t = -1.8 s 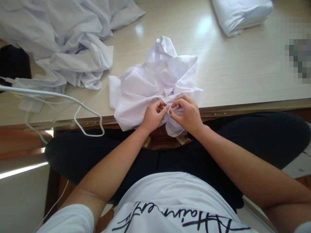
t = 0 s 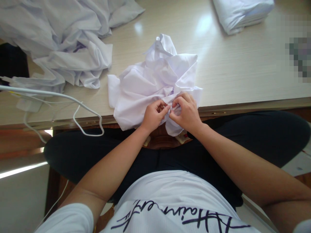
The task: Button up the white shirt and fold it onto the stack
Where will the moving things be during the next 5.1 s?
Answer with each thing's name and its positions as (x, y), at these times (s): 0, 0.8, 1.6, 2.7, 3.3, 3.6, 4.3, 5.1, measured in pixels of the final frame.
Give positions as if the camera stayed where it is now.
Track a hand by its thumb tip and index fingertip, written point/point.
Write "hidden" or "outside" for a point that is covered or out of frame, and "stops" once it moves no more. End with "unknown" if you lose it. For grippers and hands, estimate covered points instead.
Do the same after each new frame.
white button-up shirt: (155, 83) (156, 83) (155, 83) (155, 83) (156, 84) (156, 84) (156, 85) (161, 93)
left hand: (172, 106)/(167, 110) (172, 106)/(167, 110) (173, 107)/(167, 110) (173, 107)/(167, 111) (171, 111)/(167, 108) (170, 108)/(167, 109) (169, 107)/(165, 110) (163, 131)/(152, 139)
right hand: (172, 110)/(174, 108) (173, 110)/(174, 108) (172, 110)/(174, 108) (174, 111)/(175, 108) (176, 108)/(178, 106) (176, 109)/(177, 107) (178, 108)/(180, 109) (218, 78)/(218, 80)

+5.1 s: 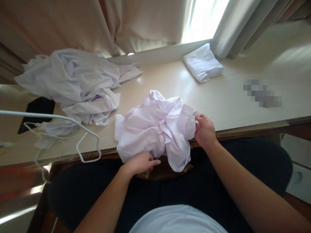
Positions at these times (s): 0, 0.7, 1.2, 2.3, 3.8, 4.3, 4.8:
white button-up shirt: (156, 128) (157, 129) (154, 101) (161, 111) (180, 94) (165, 98) (161, 98)
left hand: (161, 161)/(152, 169) (154, 153)/(155, 155) (116, 106)/(119, 103) unknown
right hand: (195, 117)/(197, 117) (209, 108)/(205, 106) (269, 45)/(271, 47) (178, 106)/(178, 98) (150, 91)/(145, 92) (144, 86)/(140, 94) (136, 93)/(137, 98)

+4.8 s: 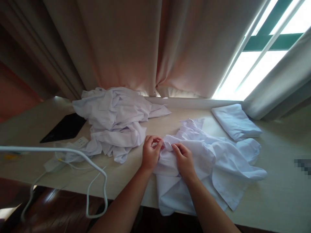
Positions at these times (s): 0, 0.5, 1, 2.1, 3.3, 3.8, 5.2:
white button-up shirt: (204, 163) (202, 161) (201, 163) (200, 163) (199, 164) stops
left hand: (163, 141)/(162, 141) (161, 138)/(164, 145) (166, 143)/(164, 146) (167, 147)/(168, 151) (167, 149)/(169, 152) stops
right hand: (173, 145)/(171, 148) (171, 149)/(169, 148) (167, 154)/(163, 149) (170, 151)/(169, 151) (171, 150)/(171, 149) (172, 150)/(172, 149) (169, 151)/(167, 146)

